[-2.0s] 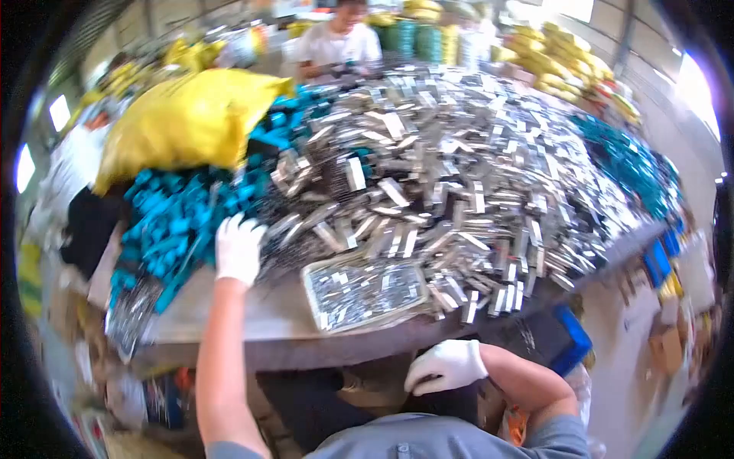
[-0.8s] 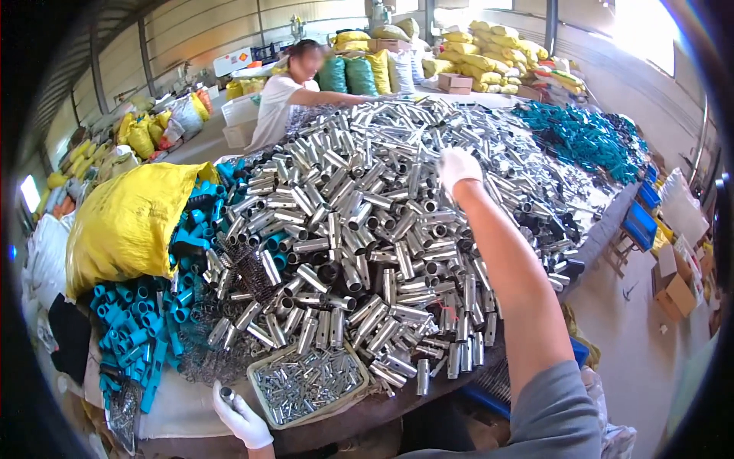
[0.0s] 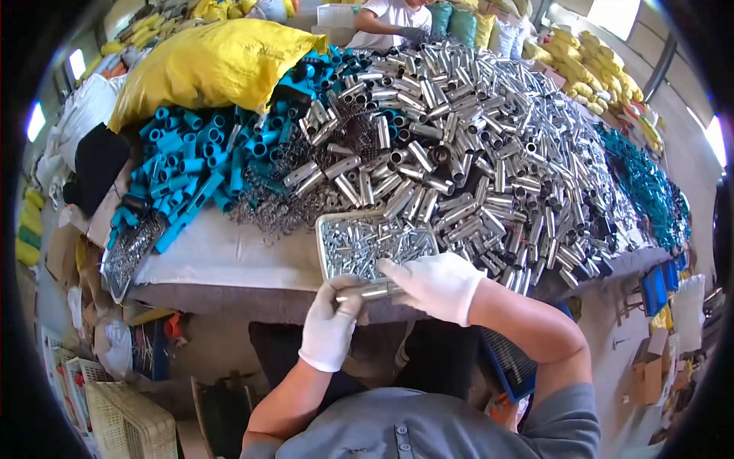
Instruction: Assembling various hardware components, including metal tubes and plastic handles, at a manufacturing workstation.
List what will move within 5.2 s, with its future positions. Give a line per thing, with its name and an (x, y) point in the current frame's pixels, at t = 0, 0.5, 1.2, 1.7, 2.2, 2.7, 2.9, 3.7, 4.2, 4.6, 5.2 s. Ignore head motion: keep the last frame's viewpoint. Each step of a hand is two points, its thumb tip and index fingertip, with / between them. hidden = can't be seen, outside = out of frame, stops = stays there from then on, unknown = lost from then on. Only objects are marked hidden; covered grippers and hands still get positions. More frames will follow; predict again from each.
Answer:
wide steel tube with holes: (357, 293) (366, 324) (379, 338) (413, 363) (428, 365) (409, 365) (406, 362) (407, 365) (392, 363) (374, 362) (376, 373)
narrow slotted steel tube: (390, 287) (398, 332) (419, 359) (427, 329) (451, 339) (429, 342) (425, 339) (427, 344) (425, 343) (406, 350) (410, 359)
thin metal rod: hidden hidden hidden hidden hidden hidden hidden (526, 334) (478, 331) (446, 336) (428, 352)
left hand: (356, 296)/(356, 282) (351, 319)/(360, 311) (365, 332)/(372, 321) (425, 363)/(429, 352) (436, 347)/(442, 349) (419, 350)/(422, 343) (415, 348)/(417, 340) (417, 352)/(420, 344) (405, 350)/(412, 343) (386, 356)/(395, 347) (398, 358)/(417, 355)
right hand: (401, 295)/(391, 267) (411, 339)/(411, 302) (435, 364)/(440, 343) (429, 338)/(423, 325) (458, 337)/(454, 327) (498, 346)/(500, 347) (493, 342)/(496, 343) (512, 339)/(514, 336) (492, 338)/(494, 323) (450, 344)/(446, 333) (432, 361)/(428, 343)

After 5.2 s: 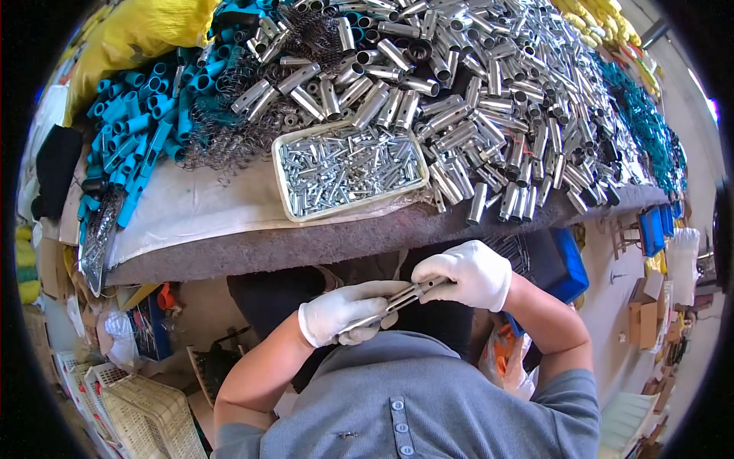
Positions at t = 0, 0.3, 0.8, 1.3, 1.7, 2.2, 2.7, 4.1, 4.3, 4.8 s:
wide steel tube with holes: (364, 319) (369, 314) (365, 314) (364, 323) (370, 321) (360, 324) (315, 311) (261, 291) (255, 294) (253, 284)
narrow slotted steel tube: (401, 298) (406, 296) (401, 294) (402, 301) (404, 297) (391, 288) (328, 269) (261, 251) (252, 256) (253, 243)
thin metal rod: (422, 288) (434, 280) (427, 276) (429, 278) (420, 285) (401, 275) (335, 249) hidden hidden hidden
left hand: (386, 299)/(410, 292) (389, 298)/(409, 286) (382, 300)/(405, 286) (382, 303)/(407, 293) (381, 308)/(405, 296) (371, 303)/(389, 293) (321, 294)/(332, 268) (256, 278)/(263, 252) (250, 282)/(256, 258) (243, 267)/(257, 248)
right hand: (428, 300)/(422, 278) (432, 292)/(428, 282) (423, 288)/(417, 276) (429, 292)/(417, 284) (426, 278)/(416, 274) (405, 267)/(395, 266) (349, 197)/(345, 190) (202, 111)/(205, 102) (203, 108)/(212, 100) (257, 135)/(256, 129)

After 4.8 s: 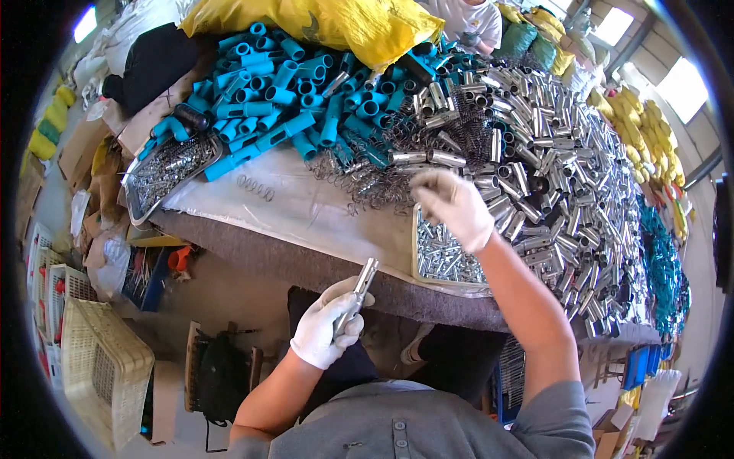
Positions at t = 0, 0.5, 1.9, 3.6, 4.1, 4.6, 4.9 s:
wide steel tube with holes: (347, 312) (355, 316) (357, 329) (400, 340) (400, 355) (396, 361) (399, 369)
narrow slotted steel tube: (365, 278) (375, 288) (386, 308) (422, 334) hidden hidden hidden
teal plastic handle sleeve: (331, 119) (331, 119) (331, 119) (466, 320) (463, 348) (451, 355) (453, 361)
left hand: (350, 295)/(361, 282) (362, 303)/(374, 288) (363, 323)/(377, 314) (405, 335)/(411, 322) (417, 335)/(424, 342) (411, 342)/(413, 354) (419, 352)/(417, 359)
right hand: (417, 193)/(412, 184) (396, 286)/(388, 271) (419, 258)/(407, 262) (495, 298)/(489, 296) (481, 323)/(459, 329) (475, 336)/(454, 339) (480, 339)/(457, 341)

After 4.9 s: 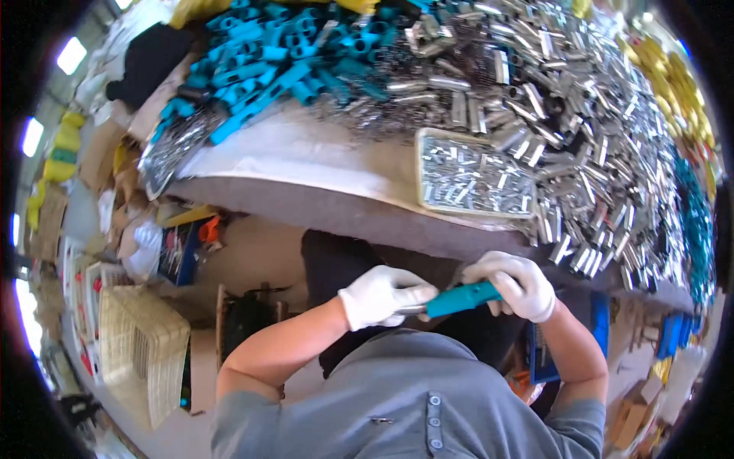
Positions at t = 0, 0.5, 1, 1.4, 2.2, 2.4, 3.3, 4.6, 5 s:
wide steel tube with holes: (411, 310) (395, 307) hidden hidden hidden hidden hidden hidden hidden
teal plastic handle sleeve: (464, 298) (445, 298) (439, 304) (431, 266) (430, 245) (435, 243) (438, 241) (427, 251) (429, 250)
left hand: (430, 289)/(431, 299) (418, 276)/(423, 298) (439, 288)/(444, 296) (421, 261)/(432, 260) (413, 239)/(432, 243) (416, 237)/(434, 241) (429, 247)/(431, 238) (413, 248)/(426, 247) (417, 251)/(425, 246)
right hand: (496, 273)/(471, 276) (476, 276)/(452, 275) (462, 264)/(440, 263) (479, 216)/(475, 211) (482, 198)/(482, 197) (477, 216)/(472, 209) (443, 253)/(450, 248) (443, 252)/(442, 245) (440, 258)/(439, 252)

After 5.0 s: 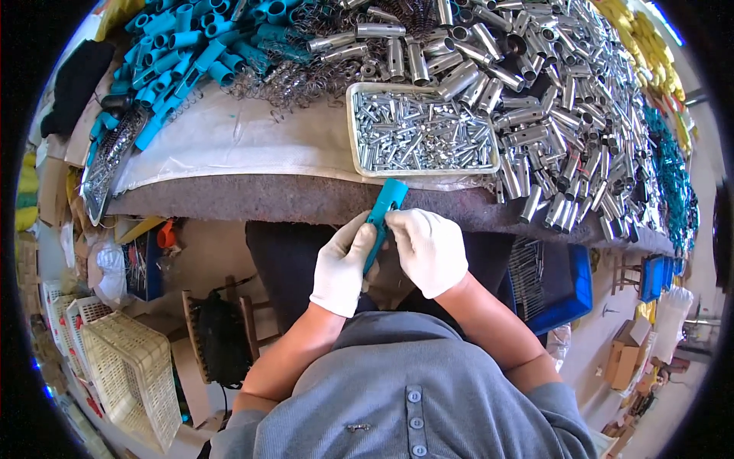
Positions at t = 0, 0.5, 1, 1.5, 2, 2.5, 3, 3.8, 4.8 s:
wide steel tube with holes: hidden hidden hidden hidden hidden (345, 206) (352, 200) (360, 210) (339, 223)
narrow slotted steel tube: hidden hidden hidden hidden hidden (371, 171) (392, 173) (384, 166) (381, 184)
teal plastic handle sleeve: (380, 221) (377, 221) (379, 222) (373, 227) (400, 175) (479, 169) (432, 215) (467, 153) (424, 242)
left hand: (366, 225)/(376, 216) (357, 219)/(374, 214) (362, 222)/(374, 216) (357, 226)/(369, 216) (370, 168)/(392, 192) (348, 175)/(363, 168) (369, 172)/(381, 164) (356, 184)/(374, 174) (344, 187)/(375, 191)
right hand: (394, 230)/(391, 224) (402, 220)/(402, 210) (394, 225)/(398, 222) (403, 216)/(402, 209) (405, 122)/(403, 125) (472, 92)/(458, 106) (416, 149)/(399, 142) (466, 80)/(459, 89) (413, 161)/(389, 161)

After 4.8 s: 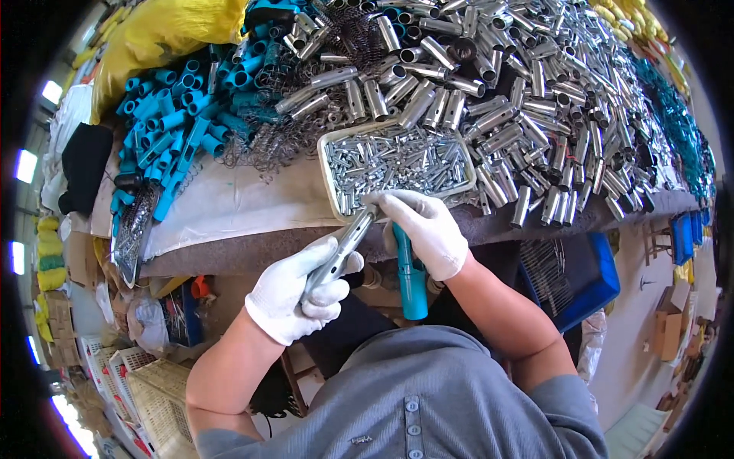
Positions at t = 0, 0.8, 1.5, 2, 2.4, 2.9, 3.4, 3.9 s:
wide steel tube with holes: (327, 269) (322, 290) (326, 301) (327, 298) (347, 297) (363, 299) stops
narrow slotted steel tube: (359, 227) (357, 246) (359, 258) (361, 257) (370, 254) (383, 259) stops
teal plastic handle sleeve: (409, 271) (414, 282) (423, 286) (417, 293) (409, 301) (410, 295) (413, 298) (407, 297)
left hand: (325, 238)/(355, 234) (329, 265)/(352, 244) (332, 274)/(357, 259) (334, 276)/(355, 258) (356, 278)/(365, 252) (368, 283)/(383, 257) (361, 284)/(382, 261) (368, 283)/(386, 263)
right hand: (383, 200)/(367, 202) (379, 224)/(373, 228) (381, 235)/(373, 241) (381, 250)/(372, 235) (379, 263)/(365, 237) (401, 237)/(387, 225) (398, 233)/(383, 236) (397, 242)/(388, 233)

